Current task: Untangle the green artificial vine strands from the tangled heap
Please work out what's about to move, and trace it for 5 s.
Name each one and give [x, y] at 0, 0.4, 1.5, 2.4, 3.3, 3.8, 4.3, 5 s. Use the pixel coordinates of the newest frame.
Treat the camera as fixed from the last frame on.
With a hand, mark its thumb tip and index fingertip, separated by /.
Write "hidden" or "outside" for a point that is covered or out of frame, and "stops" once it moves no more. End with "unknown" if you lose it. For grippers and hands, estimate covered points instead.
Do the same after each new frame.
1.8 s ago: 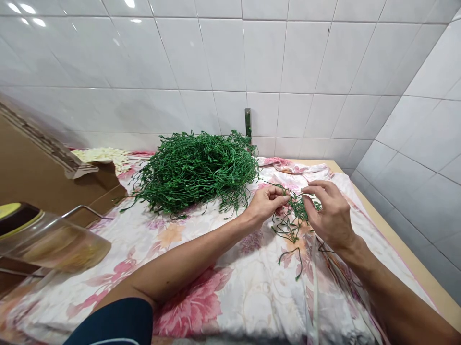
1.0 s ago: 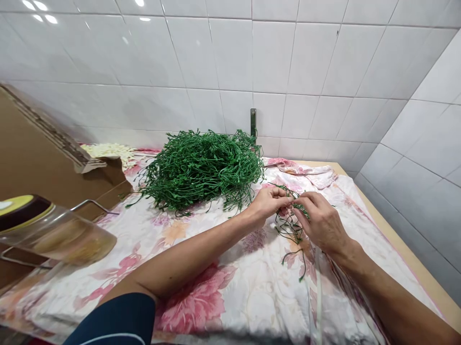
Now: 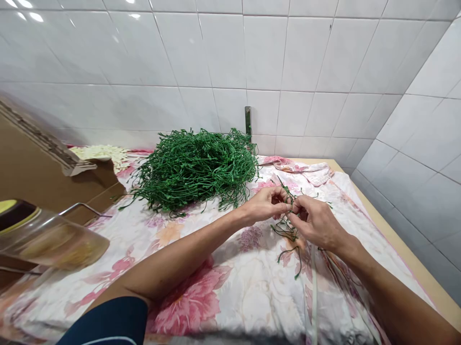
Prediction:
left hand: [297, 209]/[289, 205] [297, 205]/[291, 202] [301, 201]/[294, 199] [299, 207]/[289, 208] [287, 208]/[289, 206] [299, 204]/[289, 208] [287, 209]/[290, 208] [304, 203]/[288, 206]
right hand: [294, 215]/[298, 218] [287, 213]/[293, 217] [296, 202]/[300, 207] [297, 206]/[298, 212] [296, 209]/[296, 214] [297, 203]/[300, 208] [295, 210]/[295, 215] [297, 205]/[299, 209]

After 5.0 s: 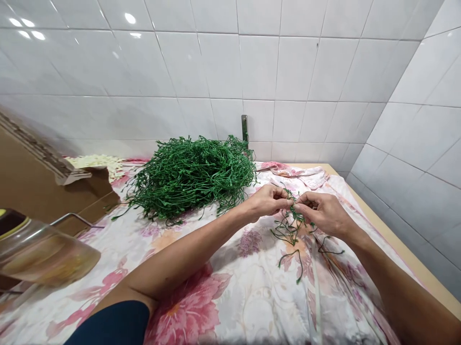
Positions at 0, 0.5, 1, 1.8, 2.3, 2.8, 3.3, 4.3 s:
green artificial vine strand: [294, 206] [288, 205] [292, 198] [302, 188] [301, 182] [301, 189] [295, 196] [291, 177]
left hand: [302, 203]/[287, 208] [282, 202]/[282, 205] [291, 188]/[280, 194] [304, 184]/[294, 191] [305, 179]/[294, 186] [310, 185]/[298, 192] [299, 189]/[291, 194] [286, 173]/[284, 179]
right hand: [295, 206]/[297, 211] [289, 213]/[290, 220] [307, 199]/[305, 201] [321, 192]/[314, 192] [327, 185]/[321, 180] [303, 197]/[300, 195] [299, 203]/[300, 210] [322, 190]/[318, 186]

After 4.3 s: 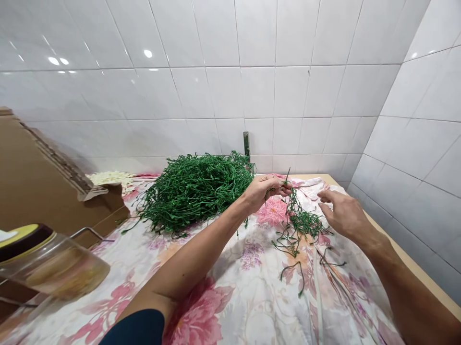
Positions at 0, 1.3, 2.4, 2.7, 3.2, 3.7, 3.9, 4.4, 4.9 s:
green artificial vine strand: [289, 190] [305, 209] [300, 210] [292, 204] [288, 202] [291, 206] [292, 204] [291, 202] [288, 198]
left hand: [284, 186]/[283, 191] [298, 228]/[300, 211] [305, 222]/[293, 225] [294, 209]/[286, 216] [289, 206]/[282, 213] [293, 210]/[285, 217] [293, 210]/[286, 217] [294, 208]/[285, 214] [291, 206]/[286, 211]
right hand: [320, 201]/[317, 197] [304, 207]/[301, 203] [308, 210]/[294, 204] [313, 210]/[299, 201] [292, 219]/[291, 216] [293, 215]/[295, 217] [294, 215]/[296, 219] [291, 216]/[292, 218] [289, 213]/[290, 213]

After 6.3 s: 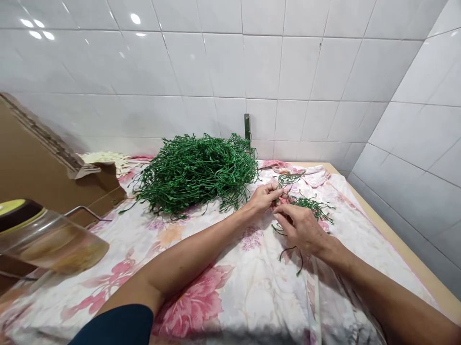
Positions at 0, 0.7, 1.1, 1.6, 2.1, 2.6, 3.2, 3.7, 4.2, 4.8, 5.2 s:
green artificial vine strand: [285, 185] [291, 187] [286, 180] [282, 172] [283, 167] [283, 165] [289, 168] [287, 193] stops
pink floral cloth: [238, 256] [238, 256] [237, 254] [236, 252] [237, 254] [234, 252] [240, 248] stops
left hand: [288, 191]/[281, 195] [288, 193]/[283, 195] [285, 188]/[278, 191] [283, 180]/[275, 183] [282, 174]/[274, 179] [283, 171]/[274, 175] [288, 174]/[280, 180] [285, 195]/[279, 201] [284, 195]/[280, 204] [286, 196]/[280, 205] [286, 197]/[278, 209]
right hand: [277, 216]/[273, 218] [294, 196]/[288, 194] [328, 181]/[329, 177] [326, 181]/[327, 176] [310, 176]/[310, 171] [313, 166]/[315, 168] [317, 163]/[317, 158] [318, 186]/[316, 185] [285, 203]/[284, 200] [289, 201]/[284, 201] [291, 202]/[286, 203]

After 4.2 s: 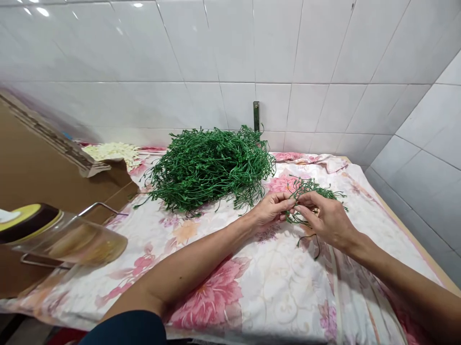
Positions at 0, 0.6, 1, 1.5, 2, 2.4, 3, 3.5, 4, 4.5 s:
green artificial vine strand: [297, 196] [301, 198] [298, 199] [296, 200] [296, 191] [300, 194] [305, 201] stops
left hand: [298, 201]/[292, 207] [300, 200]/[292, 207] [300, 202]/[290, 211] [299, 201]/[287, 212] [293, 193]/[285, 202] [299, 199]/[293, 206] [305, 207]/[300, 212] [304, 208]/[300, 203] stops
right hand: [299, 208]/[297, 205] [303, 206]/[297, 206] [304, 207]/[299, 206] [298, 211]/[295, 212] [308, 206]/[304, 206] [315, 206]/[312, 201] [308, 208]/[307, 208] [306, 208]/[305, 208] [305, 206]/[304, 208] [302, 207]/[304, 212]

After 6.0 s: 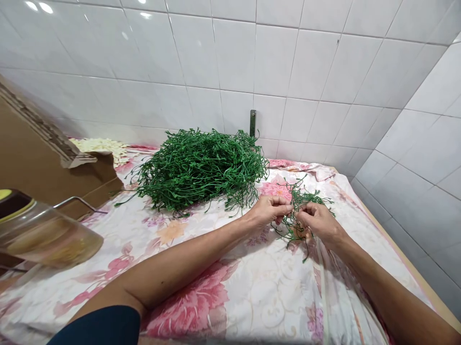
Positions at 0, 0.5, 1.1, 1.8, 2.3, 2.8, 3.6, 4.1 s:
left hand: [297, 209]/[289, 213] [296, 203]/[286, 208] [297, 206]/[284, 210] [296, 206]/[286, 211] [293, 199]/[281, 208] [295, 203]/[283, 212] [297, 206]/[287, 210] [291, 210]/[290, 210]
right hand: [296, 216]/[299, 218] [296, 210]/[301, 215] [295, 213]/[302, 216] [294, 210]/[297, 210] [301, 204]/[303, 205] [295, 213]/[290, 209] [292, 215]/[292, 217] [293, 213]/[292, 218]

